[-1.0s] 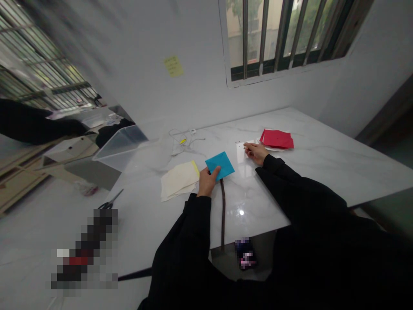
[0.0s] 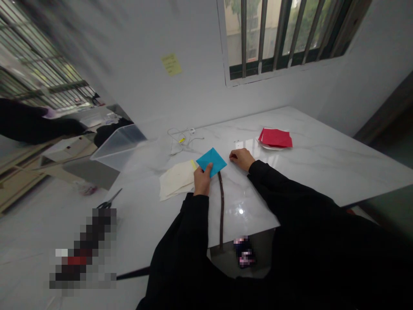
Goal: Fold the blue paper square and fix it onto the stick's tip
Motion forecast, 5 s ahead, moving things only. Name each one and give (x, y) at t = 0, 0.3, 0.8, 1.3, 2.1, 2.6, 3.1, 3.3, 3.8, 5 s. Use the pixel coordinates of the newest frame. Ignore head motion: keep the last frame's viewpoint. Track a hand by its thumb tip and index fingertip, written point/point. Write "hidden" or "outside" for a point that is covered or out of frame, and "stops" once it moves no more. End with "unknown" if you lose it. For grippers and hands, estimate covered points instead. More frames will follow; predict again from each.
blue folded paper square: (211, 162) (215, 163) (220, 163) (220, 164) (219, 163) (220, 163) stops
right hand: (231, 159)/(230, 159) (230, 157)/(230, 156) (223, 166)/(223, 166) (223, 165)/(222, 165) (222, 165)/(225, 150) (221, 165)/(223, 160) stops

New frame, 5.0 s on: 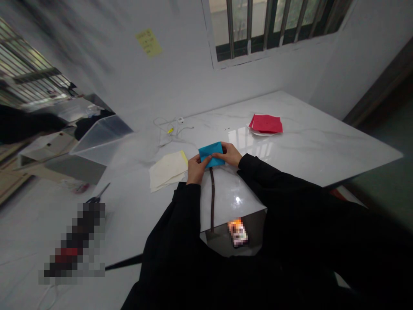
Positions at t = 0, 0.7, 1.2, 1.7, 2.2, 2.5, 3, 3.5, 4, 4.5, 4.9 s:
blue folded paper square: (212, 154) (221, 140) (221, 151) (221, 150) (222, 153) (222, 153) (222, 150) (219, 150) (222, 145) stops
long brown stick: (213, 196) (213, 196) (202, 189) (202, 186) (204, 187) (204, 187) (204, 186) stops
left hand: (213, 155)/(210, 153) (206, 152)/(204, 152) (208, 156)/(206, 151) (213, 155)/(213, 151) (216, 156)/(216, 152) (216, 157)/(216, 153) (217, 157)/(216, 154) (217, 158)/(216, 156) stops
right hand: (211, 156)/(212, 150) (219, 143)/(221, 141) (222, 154)/(222, 151) (221, 151)/(220, 149) (220, 152)/(219, 149) (220, 152)/(219, 149) (220, 151)/(219, 148) (220, 152)/(217, 146) (222, 147)/(223, 140) stops

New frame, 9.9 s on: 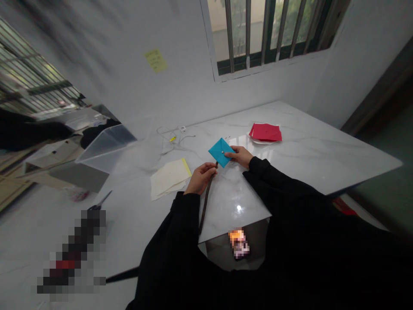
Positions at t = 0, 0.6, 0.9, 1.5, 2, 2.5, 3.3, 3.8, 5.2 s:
blue folded paper square: (221, 152) (221, 152) (221, 152) (222, 152) (222, 152) (222, 153) (222, 152) (220, 150) (215, 147)
small metal pin: (223, 152) (223, 152) (223, 151) (223, 152) (223, 152) (223, 152) (223, 152) (221, 150) (215, 148)
right hand: (223, 155)/(223, 151) (223, 155)/(223, 152) (223, 155)/(224, 152) (223, 155)/(224, 152) (223, 155)/(224, 152) (223, 155)/(224, 152) (223, 155)/(224, 152) (224, 151)/(226, 146) (229, 160)/(228, 165)

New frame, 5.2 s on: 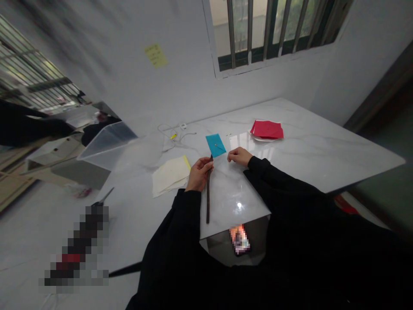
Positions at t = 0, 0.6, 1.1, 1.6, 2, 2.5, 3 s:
right hand: (230, 157)/(229, 163) (229, 157)/(227, 162) (228, 157)/(227, 162) (230, 155)/(229, 158) (234, 152)/(231, 140) (233, 154)/(229, 149) (233, 154)/(231, 156)

